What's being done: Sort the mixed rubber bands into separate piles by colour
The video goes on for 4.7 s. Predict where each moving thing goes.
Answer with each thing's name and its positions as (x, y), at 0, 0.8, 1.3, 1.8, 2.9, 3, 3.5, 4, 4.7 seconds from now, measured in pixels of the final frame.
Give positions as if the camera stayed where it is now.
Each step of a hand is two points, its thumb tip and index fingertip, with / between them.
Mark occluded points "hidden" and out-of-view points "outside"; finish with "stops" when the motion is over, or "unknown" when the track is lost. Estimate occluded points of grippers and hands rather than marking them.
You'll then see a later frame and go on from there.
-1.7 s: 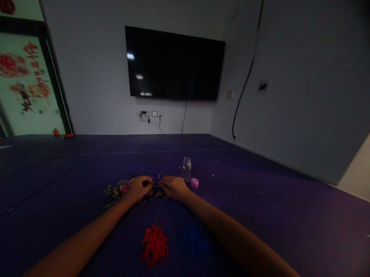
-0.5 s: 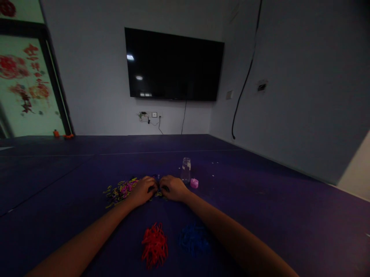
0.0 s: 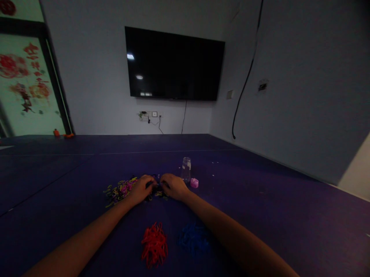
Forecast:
left hand: (155, 183)/(156, 186) (156, 183)/(157, 185) (159, 181)/(159, 178) (159, 182)/(159, 175) (158, 198)/(158, 195) (158, 198)/(158, 196) (155, 183)/(157, 184) (157, 187)/(162, 186) (159, 184)/(160, 189)

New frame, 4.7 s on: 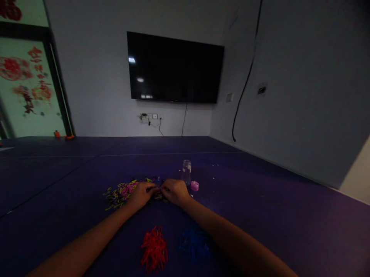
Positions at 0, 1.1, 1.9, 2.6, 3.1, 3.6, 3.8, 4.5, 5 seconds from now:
left hand: (159, 187)/(160, 192) (156, 184)/(153, 196) (149, 187)/(149, 191) (153, 185)/(153, 188) (159, 184)/(157, 190) (156, 181)/(155, 186) (157, 181)/(156, 187) (160, 187)/(159, 192) (161, 188)/(160, 193)
right hand: (162, 189)/(162, 190) (160, 191)/(156, 188) (163, 187)/(161, 187) (163, 188)/(160, 188) (163, 189)/(158, 185) (165, 188)/(161, 188) (167, 191)/(164, 193) (194, 241)/(186, 230) outside/(173, 253)

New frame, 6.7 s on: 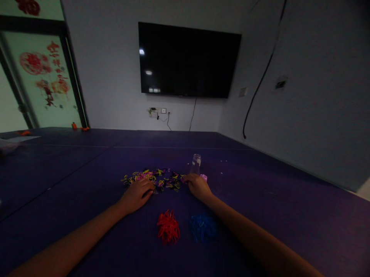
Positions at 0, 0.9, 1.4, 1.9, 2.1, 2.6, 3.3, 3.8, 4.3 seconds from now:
right hand: (190, 183)/(182, 183) (187, 184)/(182, 185) (183, 184)/(176, 181) (177, 191)/(176, 188) (178, 189)/(177, 188) (178, 187)/(176, 189) (183, 185)/(182, 187) (183, 188)/(178, 188) (185, 185)/(182, 187)

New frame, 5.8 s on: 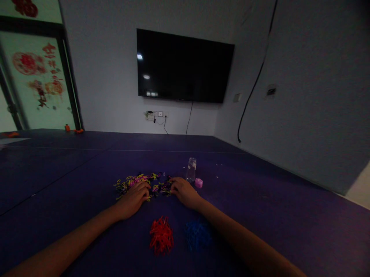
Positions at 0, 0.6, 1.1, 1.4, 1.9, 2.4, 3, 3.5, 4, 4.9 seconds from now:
small bunch of yellow rubber bands: (149, 199) (150, 199) (149, 198) (149, 196) (146, 195) (132, 223) (119, 233) stops
left hand: (147, 197)/(147, 201) (148, 199)/(147, 202) (147, 198)/(148, 200) (145, 196)/(147, 200) (144, 193)/(144, 198) (132, 218)/(134, 222) (123, 220)/(121, 233) (114, 196)/(116, 197) (118, 203)/(123, 203) (122, 217)/(123, 225)
right hand: (172, 191)/(171, 192) (170, 195)/(170, 193) (171, 193)/(170, 194) (173, 191)/(172, 193) (177, 188)/(174, 186) (148, 202)/(148, 201) (125, 230)/(124, 231) (115, 252)/(111, 242) outside/(96, 276) (154, 190)/(151, 192)

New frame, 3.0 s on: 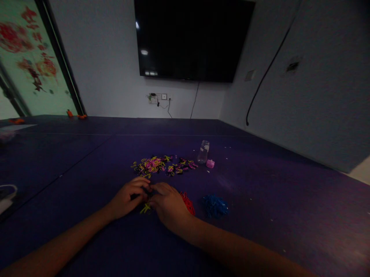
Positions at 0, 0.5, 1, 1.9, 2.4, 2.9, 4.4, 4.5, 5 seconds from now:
left hand: (148, 195)/(148, 205) (135, 176)/(136, 177) (138, 182)/(142, 182) (147, 193)/(148, 199) (144, 184)/(149, 181) (142, 185)/(148, 178) (144, 188)/(144, 195) (144, 188)/(145, 196) (147, 191)/(147, 198)
right hand: (150, 203)/(148, 204) (146, 219)/(139, 212) (137, 242)/(135, 236) (171, 170)/(168, 173) (152, 175)/(148, 175) (153, 170)/(151, 170) (173, 176)/(170, 166) stops

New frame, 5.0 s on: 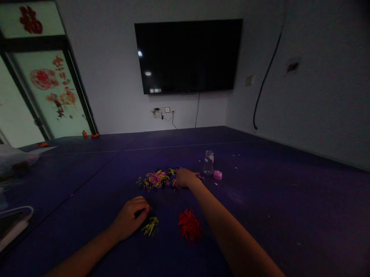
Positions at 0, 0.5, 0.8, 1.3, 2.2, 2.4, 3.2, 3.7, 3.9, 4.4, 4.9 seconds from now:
yellow rubber band: hidden hidden hidden hidden hidden (173, 173) (162, 199) (158, 238) (158, 238) (158, 238) hidden
left hand: (150, 209)/(151, 217) (151, 209)/(154, 216) (151, 209)/(154, 215) (151, 209)/(154, 215) (145, 189)/(148, 189) (149, 181)/(150, 183) (149, 177)/(148, 181) (145, 190)/(146, 193) (148, 204)/(145, 206) (145, 181)/(137, 185) (136, 176)/(128, 181)
right hand: (178, 187)/(176, 180) (174, 179)/(175, 177) (172, 183)/(176, 177) (175, 178)/(177, 177) (175, 179)/(175, 178) (175, 177)/(175, 177) (155, 199)/(155, 199) (157, 204)/(153, 210) (179, 179)/(174, 181) (163, 229)/(159, 219) (162, 242)/(156, 218)

